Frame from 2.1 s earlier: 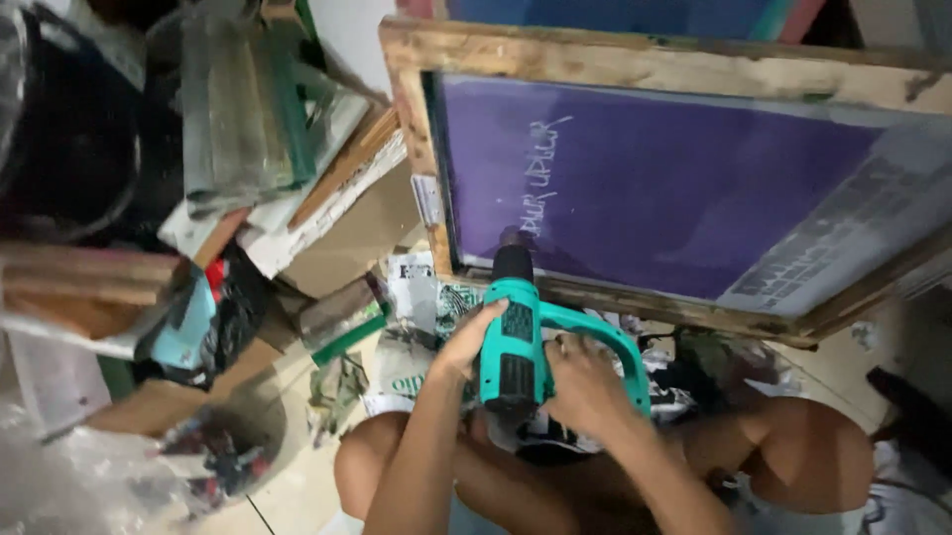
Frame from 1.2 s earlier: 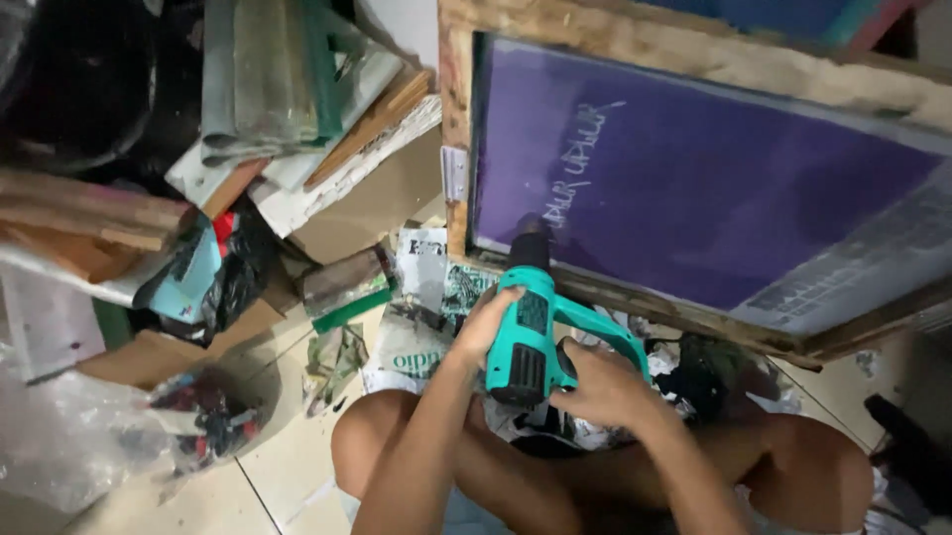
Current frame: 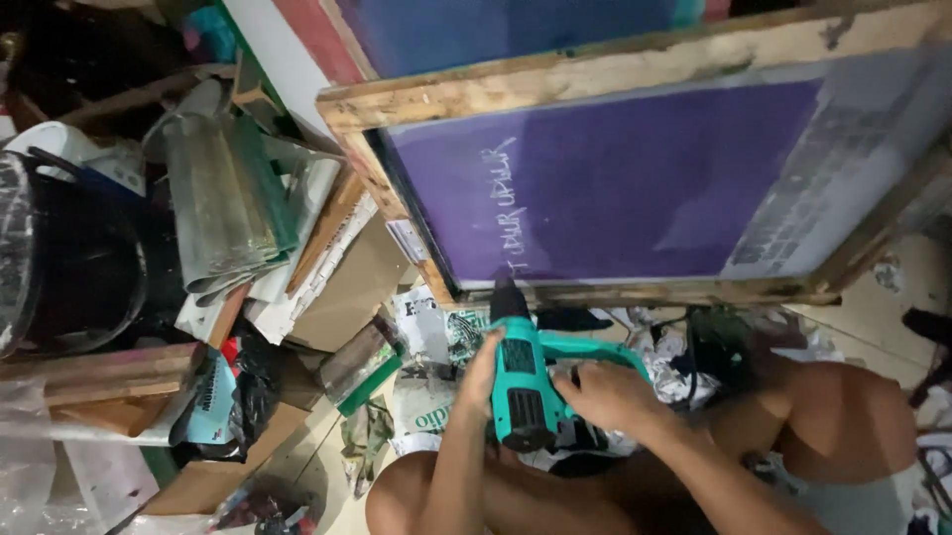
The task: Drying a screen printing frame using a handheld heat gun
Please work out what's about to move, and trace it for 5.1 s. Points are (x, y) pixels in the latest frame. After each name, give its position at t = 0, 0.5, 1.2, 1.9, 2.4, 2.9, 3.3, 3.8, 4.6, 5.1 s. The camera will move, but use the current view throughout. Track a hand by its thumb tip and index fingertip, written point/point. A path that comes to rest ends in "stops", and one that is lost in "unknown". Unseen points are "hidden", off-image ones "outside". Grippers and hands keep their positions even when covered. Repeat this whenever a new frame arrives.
teal and black heat gun: (519, 366) (506, 352) (497, 350) (519, 328) (539, 330) (536, 347) (531, 337) (517, 335) (525, 330) (529, 320)
left hand: (509, 323)/(493, 340) (485, 313)/(510, 327) (476, 316)/(491, 316) (492, 288)/(495, 294) (488, 313)/(497, 324) (499, 342)/(506, 319) (495, 354)/(508, 326) (480, 335)/(488, 328) (482, 349)/(489, 343) (484, 355)/(490, 348)
right hand: (550, 368)/(585, 408) (541, 388)/(530, 354) (529, 396)/(537, 366) (527, 395)/(534, 381) (538, 402)/(544, 385) (531, 418)/(537, 405) (534, 400)/(541, 388) (524, 403)/(529, 389) (526, 387)/(531, 372) (525, 380)/(530, 363)

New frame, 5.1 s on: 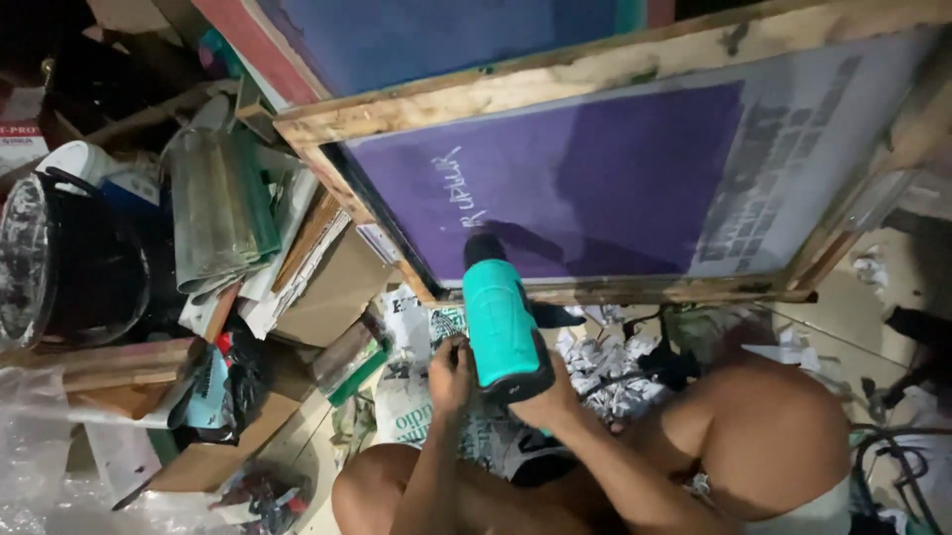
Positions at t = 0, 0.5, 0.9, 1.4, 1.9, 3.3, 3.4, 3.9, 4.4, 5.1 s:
teal and black heat gun: (498, 315) (487, 334) (477, 331) (482, 331) (492, 337) (499, 324) (495, 329) (487, 329) (489, 336) (495, 335)
left hand: (462, 349)/(470, 341) (465, 347)/(473, 337) (468, 337)/(472, 328) (466, 331)/(468, 327) (461, 318)/(466, 322) (470, 340)/(477, 337) (472, 342)/(479, 339) (483, 339)/(479, 332) (480, 345)/(477, 336) (469, 343)/(477, 337)
right hand: (493, 372)/(500, 357) (493, 381)/(499, 363) (487, 374)/(494, 357) (491, 373)/(498, 356) (486, 387)/(493, 367) (496, 380)/(499, 360) (494, 383)/(497, 362) (488, 394)/(494, 376) (482, 388)/(492, 370) (483, 383)/(494, 365)

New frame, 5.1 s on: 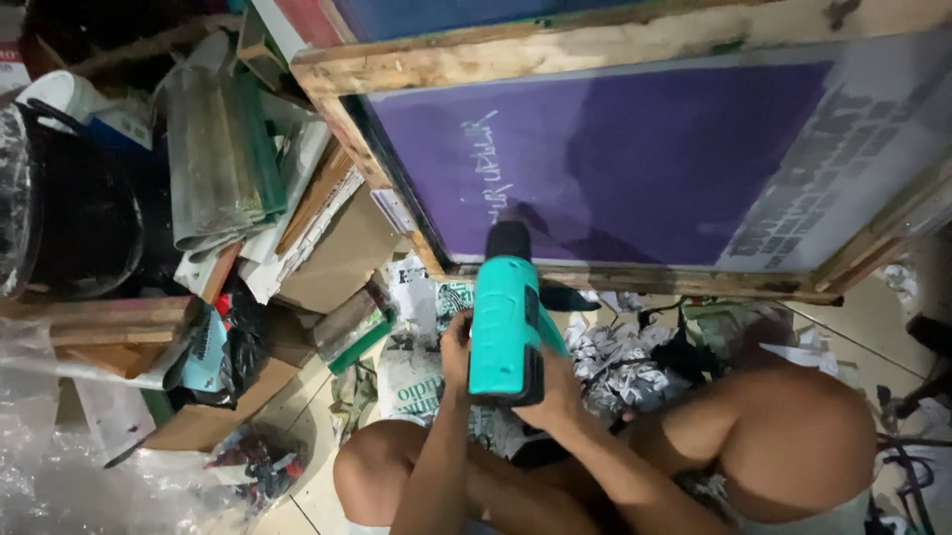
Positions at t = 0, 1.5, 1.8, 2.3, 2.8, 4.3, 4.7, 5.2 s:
teal and black heat gun: (507, 317) (499, 330) (501, 326) (496, 331) (513, 332) (484, 331) (496, 344) (485, 339)
left hand: (478, 322)/(486, 316) (468, 317)/(480, 319) (468, 317)/(480, 317) (465, 295)/(491, 287) (492, 298)/(504, 300) (475, 285)/(464, 297) (471, 311)/(482, 308) (461, 293)/(464, 312)
right hand: (492, 366)/(504, 348) (492, 380)/(505, 367) (497, 377)/(510, 366) (504, 378)/(518, 368) (564, 377)/(547, 330) (544, 306)/(540, 262) (546, 321)/(559, 307) (529, 313)/(542, 295)

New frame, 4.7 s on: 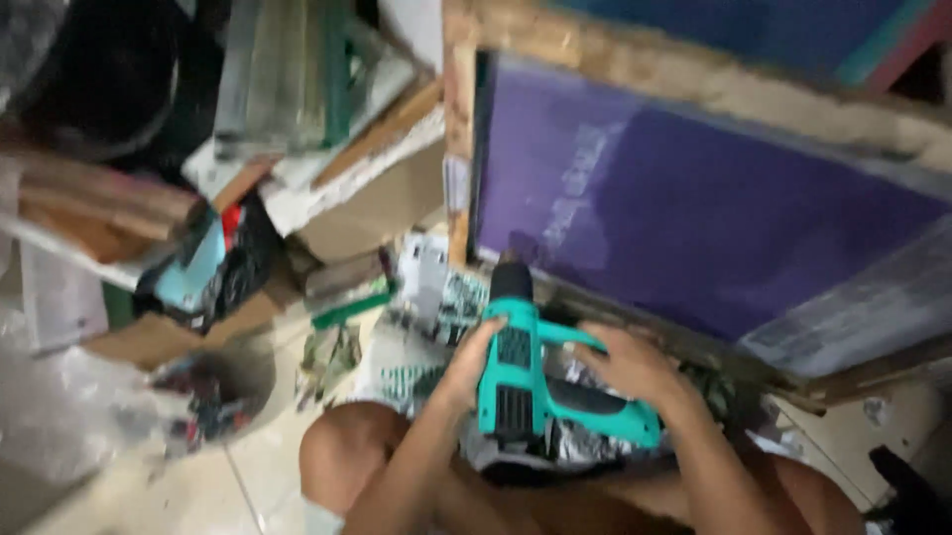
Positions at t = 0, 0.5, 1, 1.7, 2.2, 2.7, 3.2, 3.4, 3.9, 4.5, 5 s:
teal and black heat gun: (515, 357) (504, 348) (495, 343) (498, 340) (495, 343) (491, 334) (503, 341) (505, 343) stops
left hand: (511, 318)/(511, 316) (507, 296)/(488, 314) (515, 293)/(484, 299) (494, 307)/(501, 322) (499, 299)/(492, 321) (485, 286)/(474, 297) (496, 295)/(474, 299) (509, 297)/(487, 300) (506, 302)/(488, 309) (512, 296)/(487, 297) (498, 312)/(486, 321)
right hand: (571, 349)/(580, 338) (558, 336)/(568, 321) (549, 337)/(560, 326) (555, 326)/(563, 334) (555, 338)/(562, 337) (550, 324)/(556, 312) (558, 329)/(573, 321) (564, 337)/(575, 323) (561, 332)/(572, 323) (553, 339)/(565, 328) (553, 342)/(567, 331)

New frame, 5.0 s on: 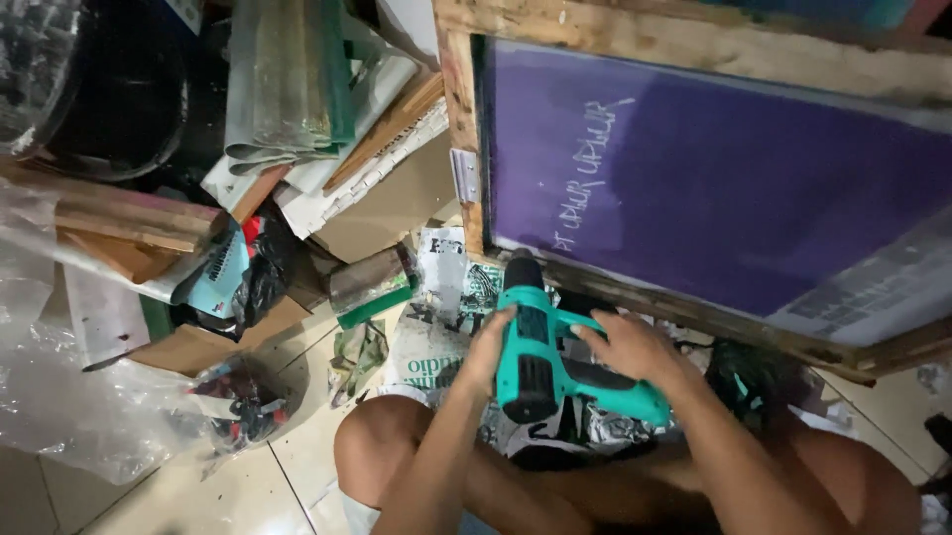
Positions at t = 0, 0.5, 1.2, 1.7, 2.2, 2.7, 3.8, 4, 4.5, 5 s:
left hand: (517, 304)/(506, 312) (507, 295)/(516, 306) (529, 283)/(503, 281) (520, 302)/(505, 302) (526, 292)/(501, 286) (525, 308)/(500, 297) (546, 293)/(517, 288) (552, 297)/(528, 300) (550, 302)/(525, 282) (522, 308)/(515, 271)
right hand: (576, 329)/(591, 316) (573, 320)/(590, 311) (606, 314)/(616, 329) (589, 322)/(614, 357) (581, 319)/(611, 340) (593, 318)/(620, 316) (582, 325)/(603, 307) (584, 326)/(601, 313) (578, 342)/(594, 317) (582, 328)/(596, 305)

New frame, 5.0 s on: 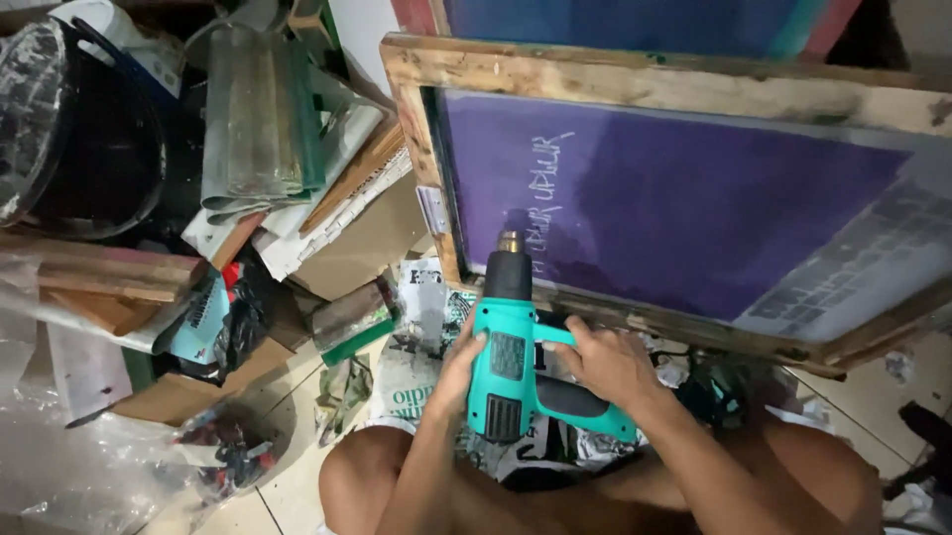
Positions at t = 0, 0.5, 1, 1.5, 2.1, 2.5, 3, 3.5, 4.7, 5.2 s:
teal and black heat gun: (504, 349) (518, 334) (500, 346) (525, 349) (540, 346) (532, 357) (533, 350) (520, 362) (515, 345) (519, 349)
left hand: (493, 328)/(487, 294) (494, 318)/(509, 315) (483, 318)/(510, 333) (500, 330)/(519, 317) (511, 324)/(533, 325) (523, 332)/(510, 313) (521, 343)/(499, 307) (515, 323)/(511, 335) (511, 302)/(500, 314) (518, 315)/(507, 315)
right hand: (556, 343)/(570, 320) (565, 332)/(579, 357) (558, 381)/(563, 342) (530, 396)/(533, 395) (559, 405)/(574, 380) (550, 413)/(562, 341) (570, 409)/(553, 330) (561, 419)/(541, 346) (553, 401)/(539, 325) (560, 412)/(549, 332)

